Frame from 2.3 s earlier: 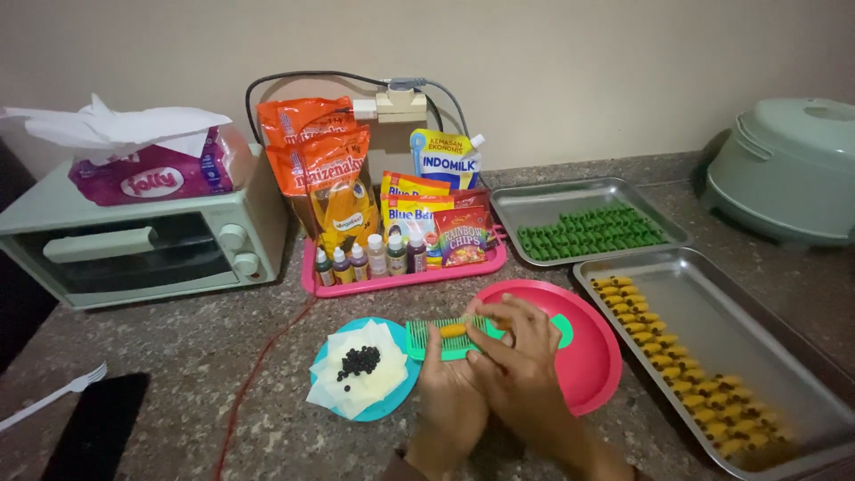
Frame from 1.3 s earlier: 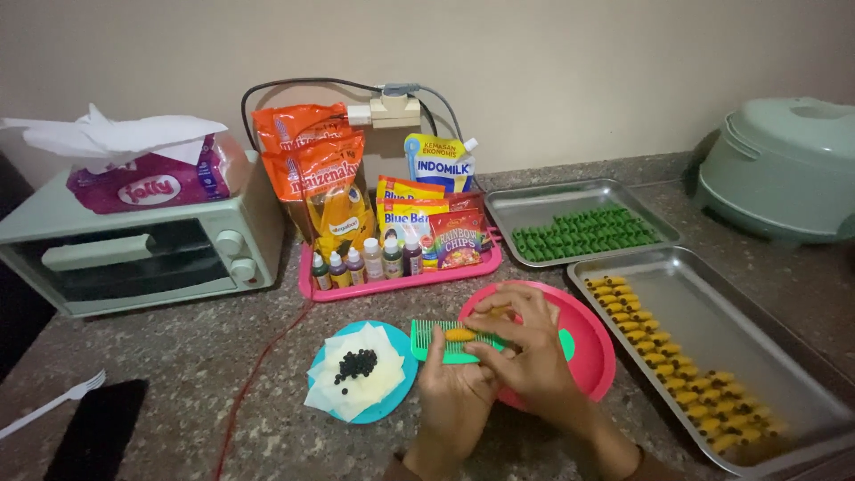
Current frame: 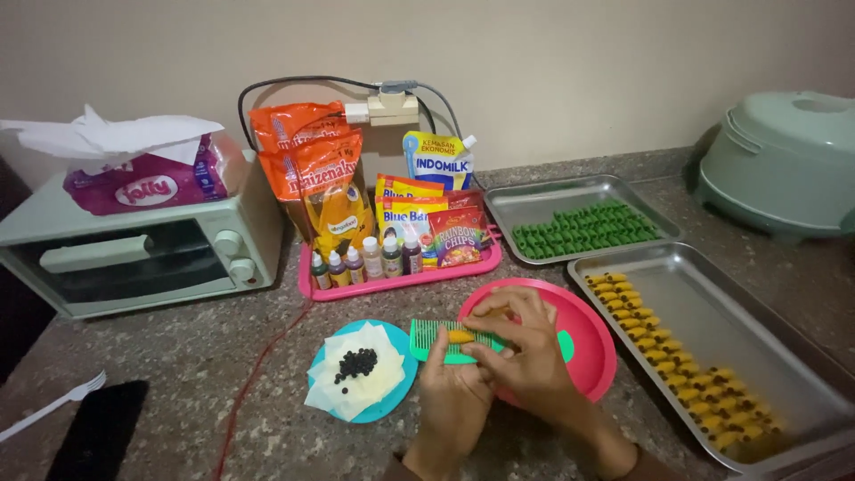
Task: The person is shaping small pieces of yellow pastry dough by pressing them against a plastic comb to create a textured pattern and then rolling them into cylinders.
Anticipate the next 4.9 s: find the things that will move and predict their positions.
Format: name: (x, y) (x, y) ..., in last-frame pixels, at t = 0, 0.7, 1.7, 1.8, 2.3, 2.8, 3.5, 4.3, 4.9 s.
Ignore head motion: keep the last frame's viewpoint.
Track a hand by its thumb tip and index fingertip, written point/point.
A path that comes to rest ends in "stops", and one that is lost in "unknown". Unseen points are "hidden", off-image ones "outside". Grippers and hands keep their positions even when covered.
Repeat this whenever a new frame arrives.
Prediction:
green plastic comb: (481, 342) (464, 337) (417, 355) (408, 358) (264, 376) (250, 367) (315, 360) (350, 359) (264, 357)
small yellow dough piece: (462, 337) (446, 331) (397, 351) (385, 353) (235, 384) (225, 374) (303, 360) (327, 356) (239, 364)
left hand: (439, 332)/(487, 352) (424, 327)/(479, 327) (379, 345)/(416, 334) (365, 347)/(408, 342) (203, 391)/(252, 344) (197, 378)/(241, 335) (277, 361)/(319, 326) (309, 360)/(360, 333) (208, 367)/(253, 326)
right hand: (467, 354)/(462, 330) (463, 357)/(460, 318) (398, 368)/(395, 346) (385, 371)/(384, 345) (385, 319)/(378, 306) (334, 388)/(329, 386) (324, 367)/(330, 367) (320, 368)/(326, 359) (355, 365)/(348, 361)

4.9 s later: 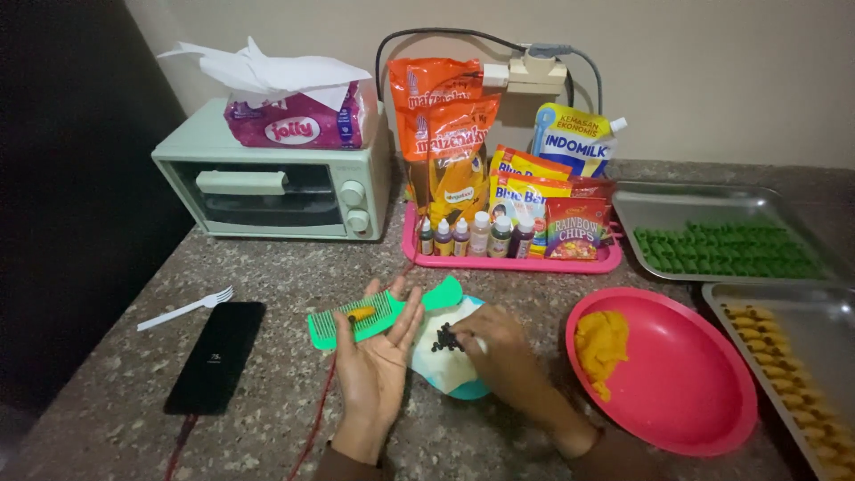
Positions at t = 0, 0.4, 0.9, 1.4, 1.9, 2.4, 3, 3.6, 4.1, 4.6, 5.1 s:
green plastic comb: (385, 313) (389, 312) (455, 329) (480, 337) (477, 332) (519, 343) (677, 381) (706, 395) (752, 413) (726, 401) (729, 397)
small yellow dough piece: (362, 314) (365, 312) (451, 322) (477, 331) (474, 325) (502, 331) (667, 371) (710, 384) outside outside outside
dark chocolate chip: (353, 318) (356, 318) (440, 325) (452, 327) (463, 328) (490, 335) (654, 372) (700, 385) outside outside hidden
dark chocolate chip: hidden hidden hidden hidden (466, 321) (490, 326) (658, 362) (702, 377) outside outside hidden
left hand: (337, 311)/(377, 280) (343, 311)/(379, 280) (429, 314)/(473, 297) (457, 321)/(500, 323) (450, 314)/(515, 341) (466, 319)/(524, 346) (623, 351)/(673, 362) (657, 361)/(717, 373) (696, 366)/(759, 372) (679, 356)/(717, 355) (680, 355)/(730, 353)
right hand: (462, 339)/(455, 333) (446, 357)/(442, 350) (474, 326)/(473, 319) (482, 330)/(479, 327) (485, 331)/(471, 321) (506, 356)/(502, 323) (676, 396)/(679, 368) (755, 414)/(754, 393) outside outside outside

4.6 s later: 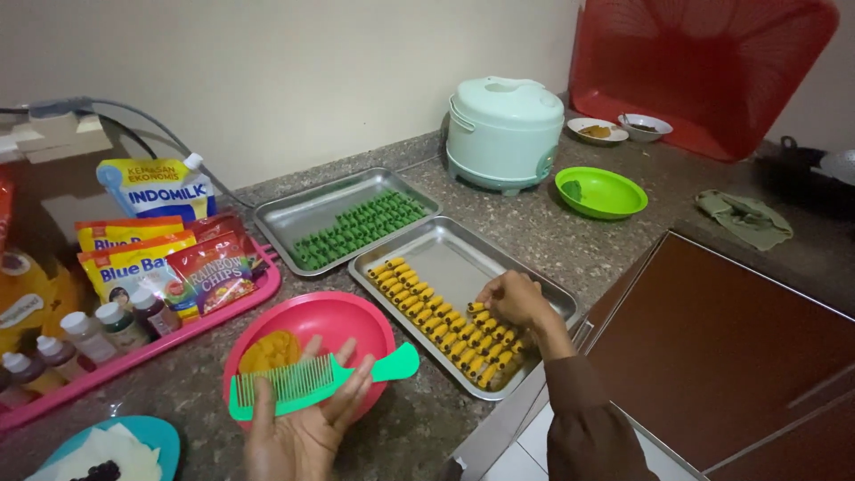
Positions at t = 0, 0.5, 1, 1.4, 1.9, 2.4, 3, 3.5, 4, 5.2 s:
green plastic comb: (325, 381) (315, 381) (288, 378) (285, 377) (224, 381) (178, 391) (190, 387) (194, 384) (202, 384) (191, 390)
small yellow dough piece: (478, 307) (476, 310) (473, 311) (473, 311) (452, 329) stops
left hand: (260, 375)/(314, 343) (254, 377)/(307, 342) (221, 378)/(280, 339) (216, 378)/(275, 339) (161, 392)/(208, 341) (109, 420)/(151, 360) (117, 416)/(161, 357) (122, 414)/(164, 355) (129, 414)/(174, 354) (120, 419)/(163, 358)
right hand: (496, 309)/(481, 307) (484, 305)/(475, 302) (486, 301)/(482, 308) (476, 306)/(473, 311) (433, 279)/(425, 274) (295, 395)/(274, 386) (303, 396)/(292, 389) (304, 394)/(297, 383) (301, 398)/(302, 401) (306, 382)/(303, 375)

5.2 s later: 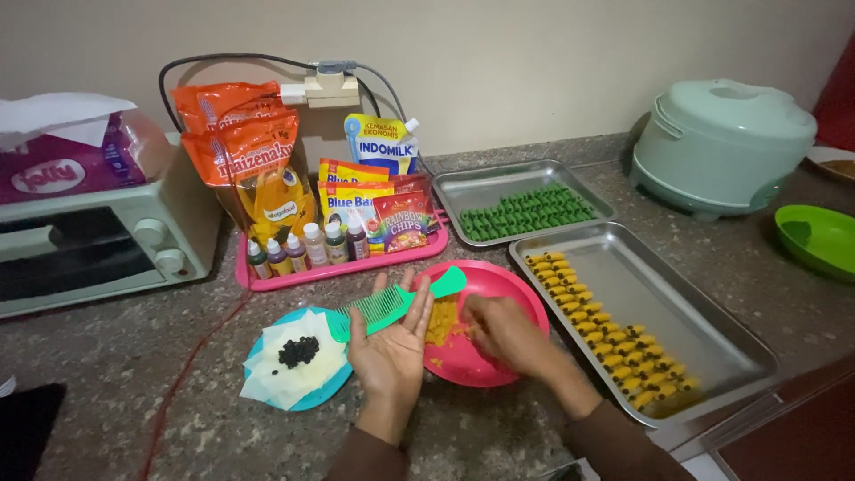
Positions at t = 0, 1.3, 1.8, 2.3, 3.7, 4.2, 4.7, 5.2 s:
green plastic comb: (398, 303) (422, 302) (416, 303) (411, 302) (434, 317) (412, 311) (411, 298) (413, 299)
small yellow dough piece: (461, 327) (408, 354) (405, 354) (399, 365) hidden hidden (399, 346) (403, 343)
left hand: (353, 307)/(384, 272) (377, 300)/(414, 270) (372, 306)/(412, 273) (366, 307)/(400, 272) (400, 320)/(438, 277) (373, 313)/(412, 295) (360, 303)/(393, 268) (366, 301)/(399, 266)
right hand: (473, 332)/(472, 325) (422, 357)/(406, 346) (415, 365)/(403, 351) (405, 375)/(398, 362) (424, 304)/(410, 253) (395, 316)/(388, 259) (473, 345)/(471, 347) (461, 344)/(458, 347)

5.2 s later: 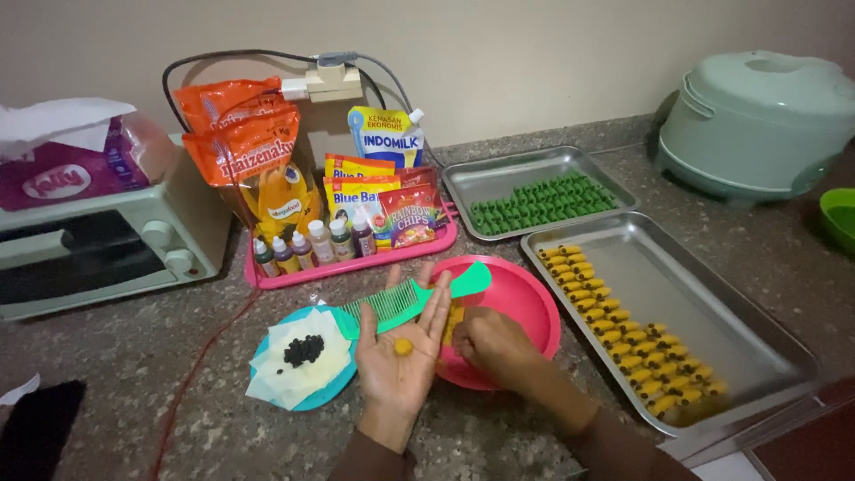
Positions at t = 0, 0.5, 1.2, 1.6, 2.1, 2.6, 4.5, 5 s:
green plastic comb: (413, 299) (408, 300) (412, 300) (409, 313) (413, 312) (392, 311) (429, 331) (414, 306)
small yellow dough piece: (402, 346) (398, 350) (404, 352) (410, 357) (419, 363) hidden (452, 378) (421, 347)
left hand: (363, 302)/(398, 265) (360, 304)/(393, 265) (370, 304)/(402, 283) (362, 338)/(407, 276) (378, 309)/(437, 284) (369, 337)/(353, 289) (374, 328)/(424, 295) (346, 318)/(393, 278)
right hand: (467, 345)/(465, 347) (414, 349)/(409, 341) (404, 331)/(390, 314) (310, 383)/(291, 308) (396, 288)/(371, 234) (350, 317)/(348, 250) (413, 274)/(390, 248) (425, 362)/(418, 353)

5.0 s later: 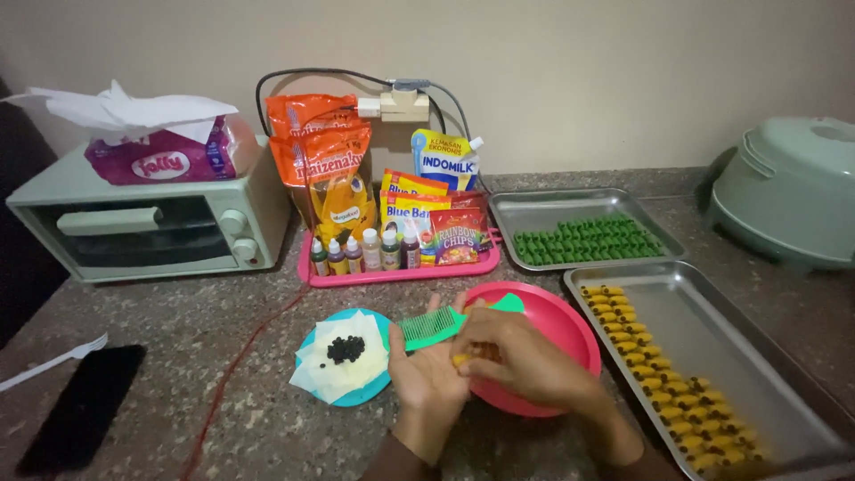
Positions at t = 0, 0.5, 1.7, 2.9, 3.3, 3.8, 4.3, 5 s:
green plastic comb: (457, 321) (472, 334) (478, 335) (505, 365) (481, 342) (481, 342) (469, 342) (258, 358)
small yellow dough piece: (462, 359) (457, 347) (453, 324) (500, 350) (459, 328) (458, 329) (447, 330) (222, 364)
left hand: (393, 323)/(440, 292) (428, 325)/(466, 317) (432, 321)/(475, 307) (480, 343)/(522, 337) (438, 322)/(489, 314) (435, 327)/(483, 338) (424, 323)/(478, 315) (193, 366)/(248, 319)
right hand: (468, 372)/(462, 362) (455, 314)/(439, 278) (457, 342)/(448, 316) (502, 276)/(484, 270) (468, 351)/(463, 328) (464, 355)/(462, 321) (457, 349)/(453, 331) (389, 346)/(377, 342)

